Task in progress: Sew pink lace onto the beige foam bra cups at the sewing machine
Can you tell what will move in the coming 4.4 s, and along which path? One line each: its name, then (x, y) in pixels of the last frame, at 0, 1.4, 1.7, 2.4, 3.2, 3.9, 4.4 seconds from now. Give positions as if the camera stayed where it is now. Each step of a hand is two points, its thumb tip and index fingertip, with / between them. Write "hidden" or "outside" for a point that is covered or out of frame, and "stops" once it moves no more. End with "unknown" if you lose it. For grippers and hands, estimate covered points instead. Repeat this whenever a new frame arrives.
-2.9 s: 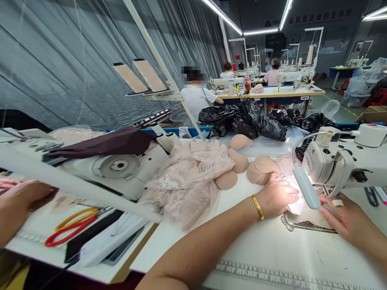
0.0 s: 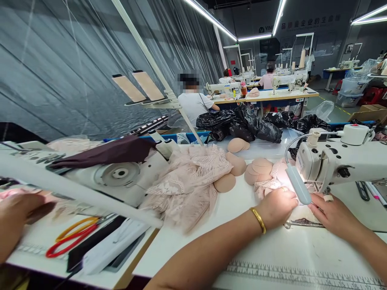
pink lace piece: hidden (192, 192) (172, 188) (274, 212) (264, 224) (266, 221) (268, 229)
pink lace piece: hidden hidden hidden (259, 229) (238, 258) outside (186, 235)
dark thread snips: (362, 191) (362, 191) (362, 191) (331, 209) (290, 233) (271, 246) (339, 240)
left hand: (291, 207)/(294, 207) (191, 177)/(193, 179) (164, 157)/(173, 161) (266, 227)/(267, 210) (250, 240)/(246, 239) (263, 269)/(267, 222) (242, 222)/(255, 208)

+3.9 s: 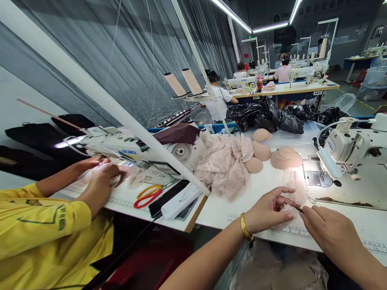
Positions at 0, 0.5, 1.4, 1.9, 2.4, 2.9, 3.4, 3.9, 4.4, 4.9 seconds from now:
pink lace piece: (294, 192) (297, 197) (306, 211) (304, 220) (303, 211) (302, 209) (309, 216) (316, 235) (292, 180) (291, 177)
beige foam bra cup: (288, 156) (288, 156) (288, 156) (288, 156) (292, 156) (274, 144) (305, 195) (314, 213) (302, 188) (308, 183)
pink lace piece: (284, 214) (246, 186) (245, 183) stops
dark thread snips: (299, 209) (357, 214) (380, 214) stops
left hand: (297, 219)/(295, 193) (274, 191)/(284, 181) (303, 204)/(297, 207) (307, 197)/(303, 199) (295, 166)/(295, 162) (278, 147)/(280, 147) (293, 198)/(287, 197) (311, 226)/(315, 207) (301, 204)/(297, 201) (305, 191)/(305, 194)
right hand: (306, 216)/(304, 218) (348, 219)/(346, 209) (315, 201)/(316, 206) (324, 207)/(324, 208) (325, 190)/(326, 193) (327, 190)/(321, 187) (327, 192)/(321, 188) (328, 215)/(320, 208) (318, 196)/(311, 203) (332, 192)/(317, 192)

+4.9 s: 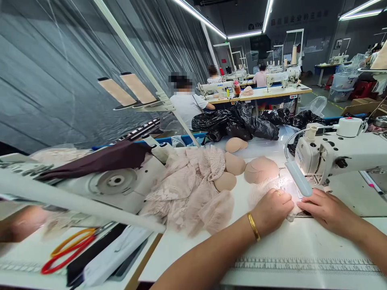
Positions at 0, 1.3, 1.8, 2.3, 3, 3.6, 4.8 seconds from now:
pink lace piece: (269, 193) (272, 189) (276, 183) (279, 182) (270, 216) (291, 246) (289, 227)
beige foam bra cup: (287, 199) (294, 200) (295, 201) (294, 200) (275, 227) (287, 258) (288, 236)
left hand: (285, 208)/(285, 211) (298, 202)/(293, 205) (297, 198)/(297, 198) unknown
right hand: (312, 207)/(297, 209) (309, 203)/(300, 206) (311, 201)/(306, 207) (310, 201)/(307, 207) (294, 214)/(290, 200) (306, 227)/(299, 204) (301, 246)/(303, 210)

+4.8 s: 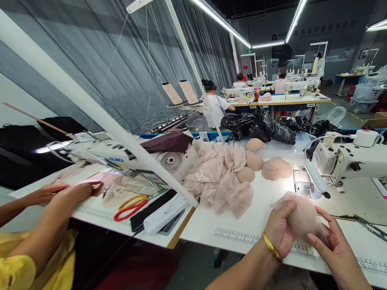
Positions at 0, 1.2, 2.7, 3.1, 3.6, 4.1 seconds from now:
pink lace piece: (301, 216) (321, 216) (313, 208) (311, 201) (309, 197) (309, 195)
beige foam bra cup: (302, 216) (317, 211) (312, 204) (311, 199) (309, 196) (309, 195)
left hand: (297, 200)/(298, 199) (306, 223)/(313, 227) (295, 205)/(301, 208) (293, 198)/(306, 200) (297, 200)/(308, 199) (307, 218)/(303, 202)
right hand: (310, 232)/(314, 207) (324, 199)/(312, 200) (327, 201)/(326, 212) (332, 196)/(325, 199) (333, 196)/(325, 195) (325, 198)/(319, 203)

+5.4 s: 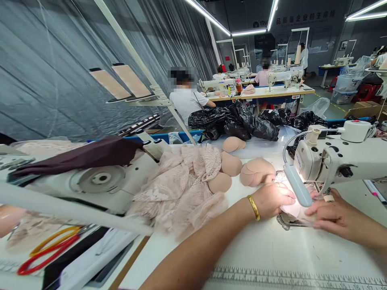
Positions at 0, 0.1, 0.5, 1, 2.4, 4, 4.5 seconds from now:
pink lace piece: (295, 204) (295, 204) (294, 202) (295, 201) (289, 194) (286, 183) (286, 183)
beige foam bra cup: (295, 204) (295, 204) (294, 202) (295, 201) (289, 194) (286, 183) (286, 183)
pink lace piece: (207, 210) (207, 210) (207, 210) (207, 210) (207, 210) (196, 222) (243, 241)
left hand: (283, 204)/(291, 208) (283, 204)/(292, 209) (281, 205)/(290, 211) (284, 205)/(287, 209) (285, 205)/(291, 204) (246, 232)/(245, 214) (228, 228)/(227, 229)
right hand: (313, 218)/(315, 226) (313, 214)/(311, 222) (311, 206)/(305, 206) (311, 206)/(303, 205) (315, 203)/(311, 199) unknown

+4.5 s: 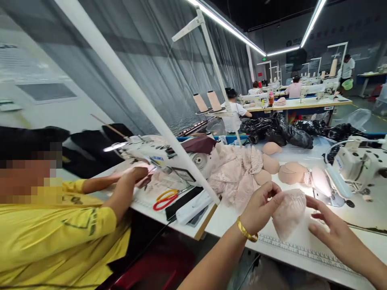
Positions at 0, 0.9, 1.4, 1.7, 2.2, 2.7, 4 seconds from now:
pink lace piece: (289, 212) (314, 241) (304, 238) (303, 236) (302, 244) (334, 271) (298, 195)
beige foam bra cup: (262, 177) (262, 177) (263, 175) (262, 175) (306, 213) (310, 247) (316, 207)
left hand: (285, 194)/(280, 199) (314, 219)/(295, 219) (281, 175)/(277, 168) (273, 167)/(271, 166) (300, 208)/(292, 206) (325, 249)/(316, 224) (324, 212)/(321, 211)
right hand: (310, 222)/(305, 204) (325, 218)/(323, 223) (324, 210)/(321, 218) (324, 207)/(320, 215) (324, 214)/(318, 214) (331, 224)/(322, 224) (346, 214)/(333, 215)

